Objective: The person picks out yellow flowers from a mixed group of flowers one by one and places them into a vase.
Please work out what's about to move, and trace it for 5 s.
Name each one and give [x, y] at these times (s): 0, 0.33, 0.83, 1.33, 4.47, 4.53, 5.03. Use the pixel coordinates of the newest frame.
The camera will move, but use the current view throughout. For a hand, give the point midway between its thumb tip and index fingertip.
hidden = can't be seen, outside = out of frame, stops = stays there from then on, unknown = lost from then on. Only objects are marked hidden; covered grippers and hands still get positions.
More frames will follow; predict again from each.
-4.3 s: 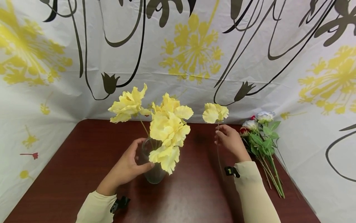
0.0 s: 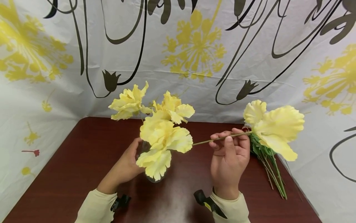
yellow artificial flower: [273, 129] [258, 130] [270, 130] [246, 131] [183, 126] [182, 126] [180, 123]
right hand: [232, 133] [220, 133] [228, 134] [209, 135] [173, 146] [172, 145] [179, 138]

